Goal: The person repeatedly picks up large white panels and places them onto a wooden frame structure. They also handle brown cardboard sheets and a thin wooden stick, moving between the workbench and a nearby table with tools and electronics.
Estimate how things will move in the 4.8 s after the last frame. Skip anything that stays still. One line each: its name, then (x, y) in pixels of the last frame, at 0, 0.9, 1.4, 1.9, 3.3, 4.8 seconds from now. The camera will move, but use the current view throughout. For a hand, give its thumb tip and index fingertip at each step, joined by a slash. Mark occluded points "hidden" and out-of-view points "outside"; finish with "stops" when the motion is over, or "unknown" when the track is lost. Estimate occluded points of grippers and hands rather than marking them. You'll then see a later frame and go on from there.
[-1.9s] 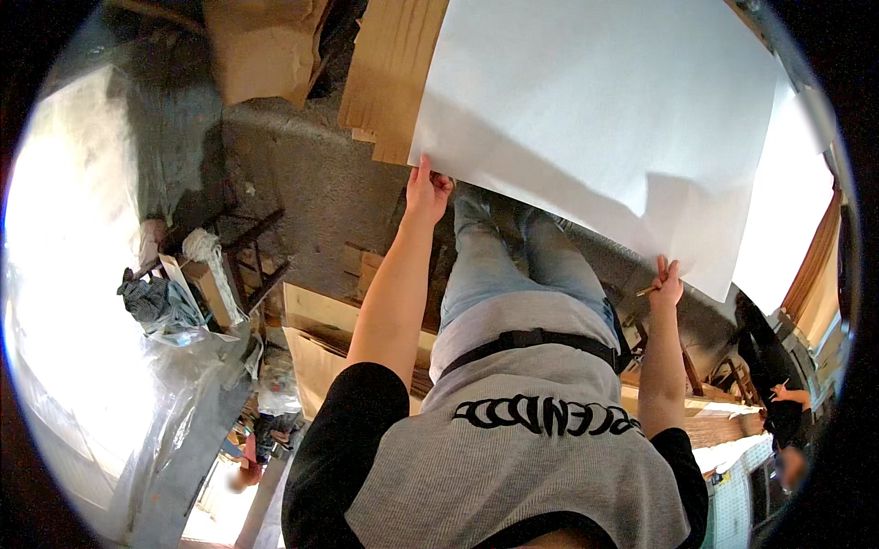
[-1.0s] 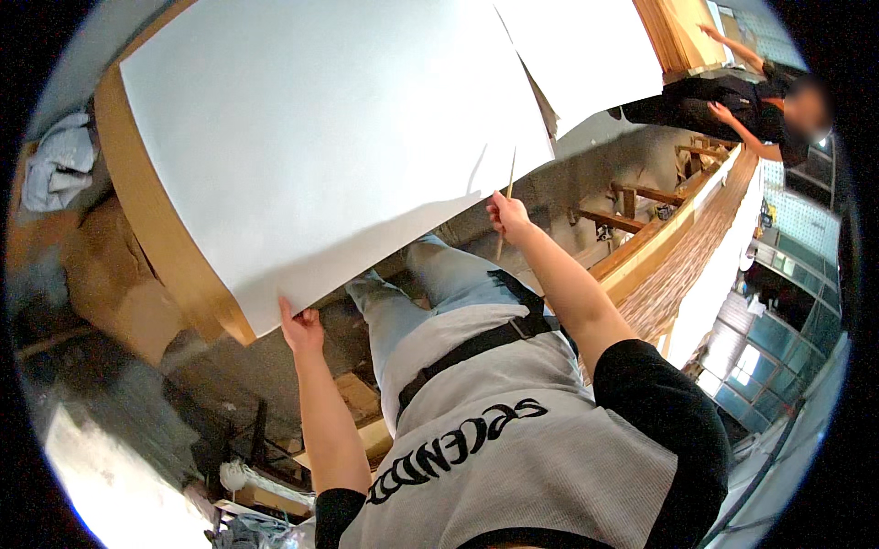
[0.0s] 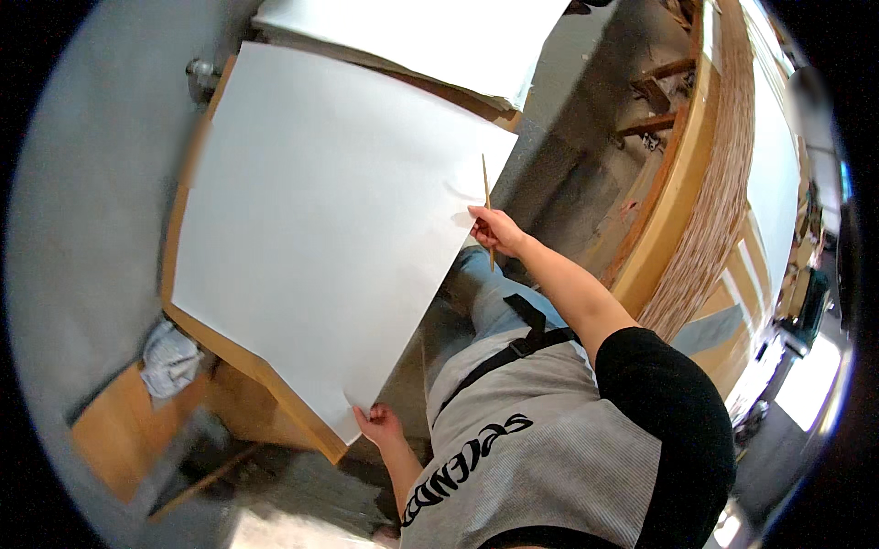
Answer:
thin wooden stick: (488, 210) (815, 250) hidden hidden hidden hidden
large white sheet: (336, 220) hidden hidden hidden (753, 193) (748, 180)
brown cardboard sheets: (220, 346) (749, 70) hidden (841, 228) (786, 119) (777, 102)
right hand: (471, 210)/(475, 227) (836, 216)/(818, 213) unknown

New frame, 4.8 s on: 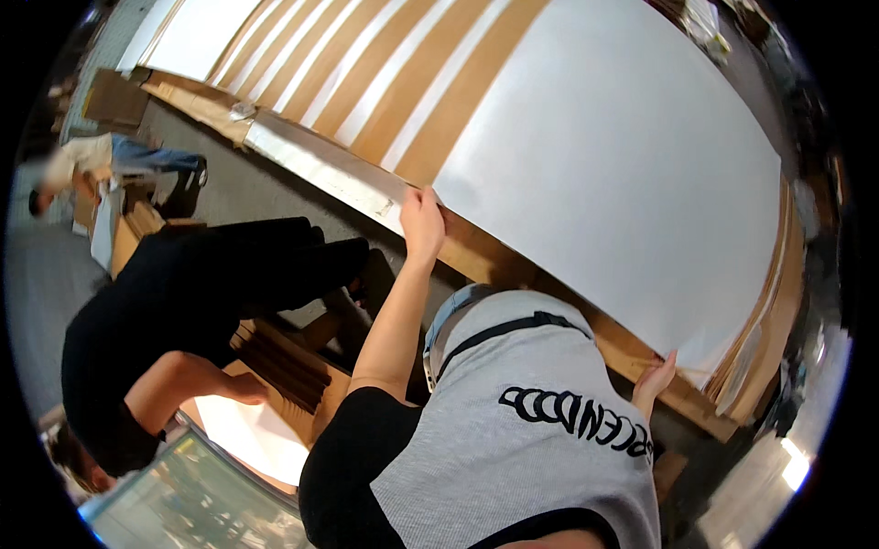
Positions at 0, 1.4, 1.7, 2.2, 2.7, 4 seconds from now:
thin wooden stick: hidden hidden hidden hidden (679, 323) (614, 422)
large white sheet: (625, 178) (654, 202) (651, 191) (630, 181) (670, 188) (670, 188)
brown cardboard sheets: (471, 85) (576, 75) (562, 68) (499, 85) (553, 59) (553, 59)
left hand: (426, 187)/(426, 200) (490, 236)/(493, 232) (485, 234)/(489, 231) (458, 226)/(459, 224) (496, 238)/(494, 209) (645, 419)/(651, 415)
right hand: (677, 349)/(669, 341) (669, 365)/(659, 364) (673, 354)/(666, 352) (701, 360)/(700, 352) (675, 337)/(677, 333) (605, 436)/(603, 433)

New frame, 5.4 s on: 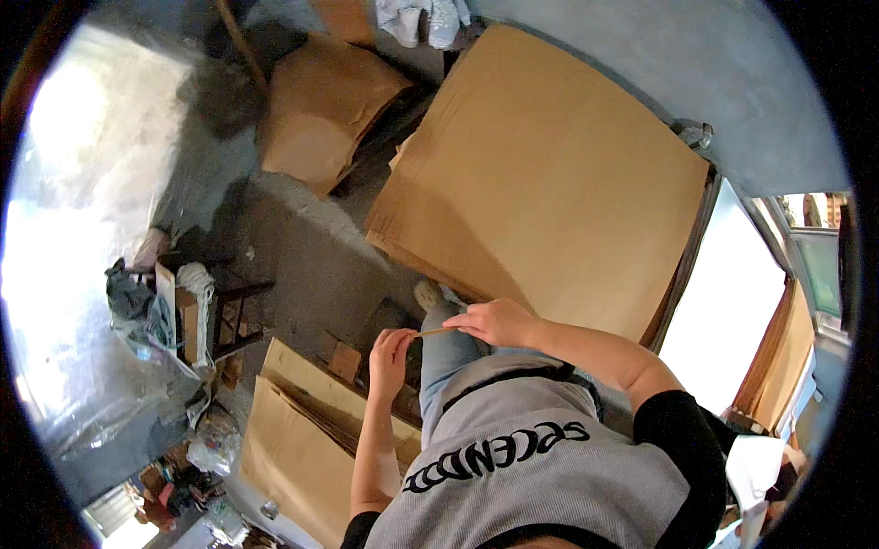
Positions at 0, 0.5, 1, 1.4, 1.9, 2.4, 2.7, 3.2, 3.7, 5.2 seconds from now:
thin wooden stick: (442, 331) (469, 144) (479, 135) (491, 139) (480, 135) (471, 146) (487, 161) (471, 171) (553, 258) (565, 334)
brown cardboard sheets: (549, 185) (549, 185) (557, 188) (557, 193) (550, 194) (551, 197) (545, 199) (548, 198) (539, 211) (531, 241)
left hand: (407, 339)/(408, 332) (373, 257)/(376, 251) (337, 249)/(343, 245) (329, 248)/(332, 249) (337, 249)/(342, 249) (350, 242)/(355, 243) (360, 231)/(365, 236) (414, 185)/(417, 187) (418, 210)/(424, 212) (478, 293)/(479, 303)
right hand: (465, 331)/(453, 328) (489, 162)/(482, 150) (488, 148)/(483, 141) (501, 154)/(497, 147) (491, 150)/(487, 147) (488, 161)/(484, 155) (499, 181)/(494, 173) (484, 199)/(481, 187) (552, 280)/(558, 271) (580, 362)/(580, 349)

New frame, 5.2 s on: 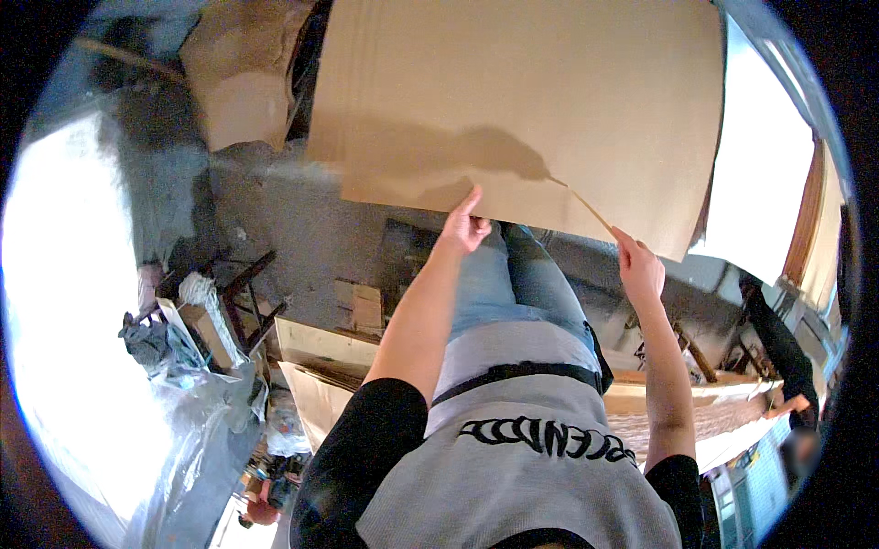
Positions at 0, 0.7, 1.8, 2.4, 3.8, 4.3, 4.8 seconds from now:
thin wooden stick: (596, 215) (641, 235) hidden (393, 116) (670, 171) (676, 249) (670, 268)
brown cardboard sheets: (522, 110) (571, 90) (537, 63) (514, 199) (583, 217) (355, 104) (366, 109)
large white sheet: (762, 165) (762, 165) (773, 164) (555, 46) (497, 84) (556, 91) (565, 104)
left hand: (475, 189)/(481, 200) (460, 200)/(462, 200) (462, 194)/(460, 201) (480, 191)/(484, 197) (456, 201)/(461, 207) (473, 208)/(474, 215) (397, 186)/(408, 191)
right hand: (622, 248)/(618, 230) (645, 252)/(645, 252) (756, 212)/(752, 206) (419, 150)/(424, 140) (650, 169)/(646, 174) (672, 233)/(669, 235) (669, 251)/(663, 254)

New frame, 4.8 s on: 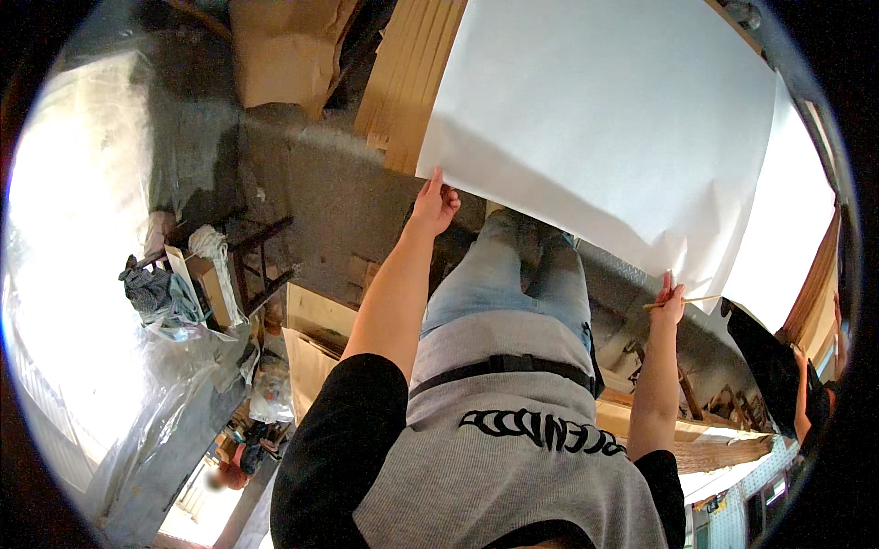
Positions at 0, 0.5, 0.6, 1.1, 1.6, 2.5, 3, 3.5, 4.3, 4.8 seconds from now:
thin wooden stick: (681, 301) (656, 315) (651, 307) (629, 277) (627, 273) (748, 389) outside (646, 541) (611, 462) (604, 454)
brown cardboard sheets: (419, 89) (419, 89) (419, 73) (431, 12) outside (778, 375) hidden outside (646, 508) (648, 501)
large white sheet: (611, 124) (605, 135) (597, 140) (596, 128) (621, 121) (777, 367) hidden hidden (602, 499) (598, 496)
left hand: (437, 171)/(446, 178) (436, 170)/(442, 179) (445, 173)/(450, 181) (450, 163)/(455, 172) (444, 155)/(448, 162) unknown
right hand: (683, 284)/(677, 286) (671, 294)/(668, 293) (662, 297)/(660, 294) (633, 261)/(621, 263) (620, 257)/(612, 260) (743, 388)/(732, 381) outside outside (610, 469)/(606, 459) (606, 460)/(601, 449)

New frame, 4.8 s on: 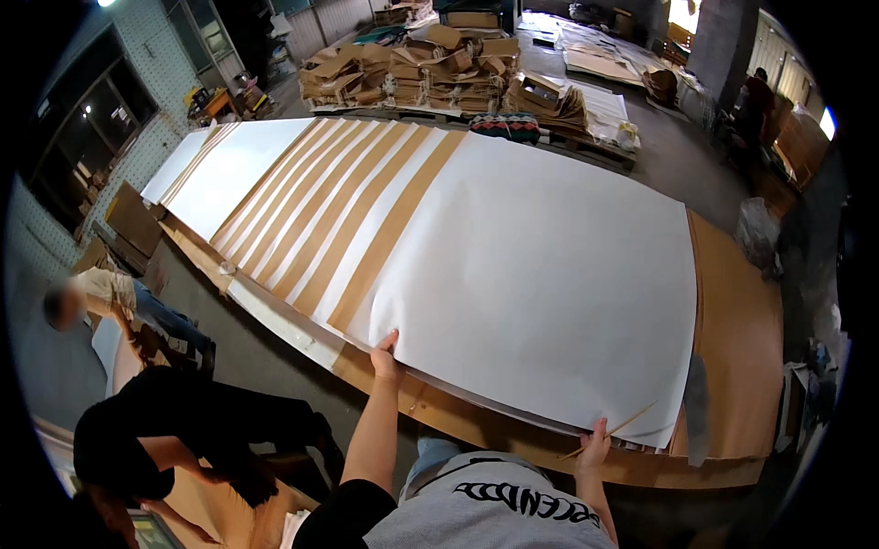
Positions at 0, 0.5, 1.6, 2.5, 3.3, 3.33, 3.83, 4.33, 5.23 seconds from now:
thin wooden stick: (608, 431) (616, 436) (622, 438) hidden (617, 438) (617, 438) (606, 433) (622, 443) (694, 481)
brown cardboard sheets: (393, 226) (366, 234) (351, 248) (360, 236) (388, 253) (388, 254) (411, 243) (442, 244) (465, 250)
large white sheet: (549, 281) (534, 274) (516, 293) (519, 289) (524, 320) (524, 319) (537, 323) (565, 318) (586, 320)
left hand: (393, 332)/(399, 325) (400, 338)/(414, 332) (347, 333)/(352, 340) (339, 326)/(336, 331) (407, 374)/(408, 368) (406, 374)/(407, 368) (403, 371)/(403, 367) (398, 368)/(396, 365) (498, 445)/(498, 442)
right hand: (603, 422)/(599, 418) (613, 424)/(611, 417) (617, 424)/(615, 417) (610, 430)/(611, 426) (598, 430)/(593, 434) (597, 431)/(592, 432) (594, 428)/(583, 442) (610, 436)/(593, 441) (695, 468)/(691, 473)

